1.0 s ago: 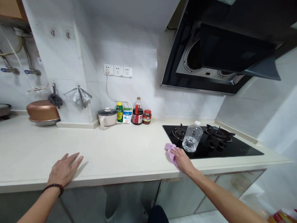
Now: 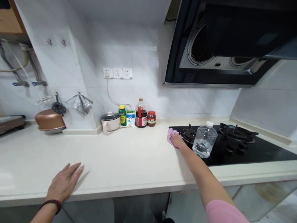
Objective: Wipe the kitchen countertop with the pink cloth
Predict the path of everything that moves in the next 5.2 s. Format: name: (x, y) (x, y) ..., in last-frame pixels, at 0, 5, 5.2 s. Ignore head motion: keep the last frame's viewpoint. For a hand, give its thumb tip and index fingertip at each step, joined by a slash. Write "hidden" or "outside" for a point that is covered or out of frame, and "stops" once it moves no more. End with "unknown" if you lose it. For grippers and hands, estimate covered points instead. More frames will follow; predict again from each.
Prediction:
pink cloth: hidden (241, 167) (197, 170)

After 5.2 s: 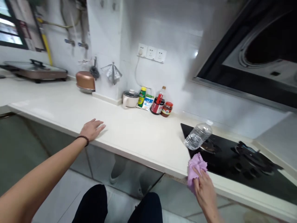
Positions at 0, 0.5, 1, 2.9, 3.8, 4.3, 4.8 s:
pink cloth: (196, 169) (154, 144) (144, 140) (62, 115) (92, 107) (121, 116) (151, 146)
left hand: (105, 126)/(103, 124) (105, 125)/(104, 123) (105, 126)/(105, 122) (74, 115)/(65, 111) (101, 109)/(95, 104) (128, 119)/(126, 113) (152, 150)/(157, 144)
right hand: (196, 180)/(193, 169) (149, 147)/(148, 139) (168, 148)/(169, 138) unknown

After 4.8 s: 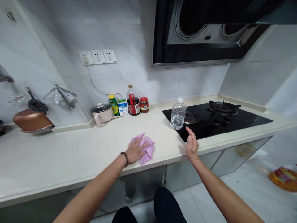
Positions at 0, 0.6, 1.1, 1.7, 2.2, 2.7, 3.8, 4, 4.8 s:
pink cloth: (143, 148) (170, 139) (137, 147) (91, 159) (151, 139) (92, 147) (126, 145) (137, 145) (141, 139)
left hand: (146, 152)/(148, 143) (172, 144)/(174, 137) unknown
right hand: (189, 137)/(186, 129) (178, 138)/(175, 133) (171, 143)/(169, 141) (171, 142)/(170, 141) (171, 143)/(172, 141) (172, 142)/(172, 140) (172, 141)/(172, 141) (172, 141)/(172, 141) (184, 140)/(182, 131)

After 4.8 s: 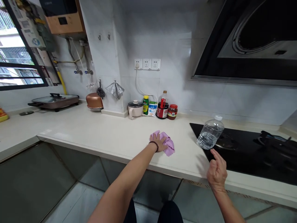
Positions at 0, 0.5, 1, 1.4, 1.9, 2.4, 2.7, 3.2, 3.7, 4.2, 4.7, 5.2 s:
pink cloth: (163, 142) (200, 166) (199, 164) (199, 159) (194, 155) (169, 145) (133, 136) (119, 135) (135, 139) (176, 156) (136, 139) (99, 138)
left hand: (170, 148)/(167, 138) (206, 177)/(207, 168) (208, 176)/(207, 167) (204, 167)/(207, 158) (206, 167)/(202, 153) (178, 153)/(174, 141) (140, 139)/(137, 131) (126, 137)/(122, 130) (142, 143)/(138, 134) (183, 167)/(180, 151) (141, 142)/(141, 134) (103, 142)/(103, 133)
right hand: (214, 162)/(212, 151) (215, 162)/(215, 151) (214, 162)/(212, 152) (214, 162)/(212, 152) (207, 158)/(207, 151) (206, 158)/(205, 153) (206, 158)/(204, 154) (205, 158)/(204, 154) (203, 158)/(203, 154) (203, 158)/(202, 155) stops

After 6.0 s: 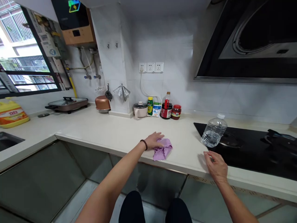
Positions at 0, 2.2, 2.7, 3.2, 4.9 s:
pink cloth: (162, 149) (170, 140) (144, 137) (104, 138) (104, 138)
clear plastic water bottle: (214, 131) (214, 131) (214, 131) (214, 131) (191, 131)
left hand: (165, 148)/(164, 137) (178, 145)/(178, 137) (150, 140)/(152, 140) (111, 135)/(108, 130) (111, 135)/(112, 135)
right hand: (205, 154)/(204, 155) (206, 156)/(206, 156) (205, 155)/(205, 155) (207, 154)/(209, 150) (187, 135)/(192, 128)

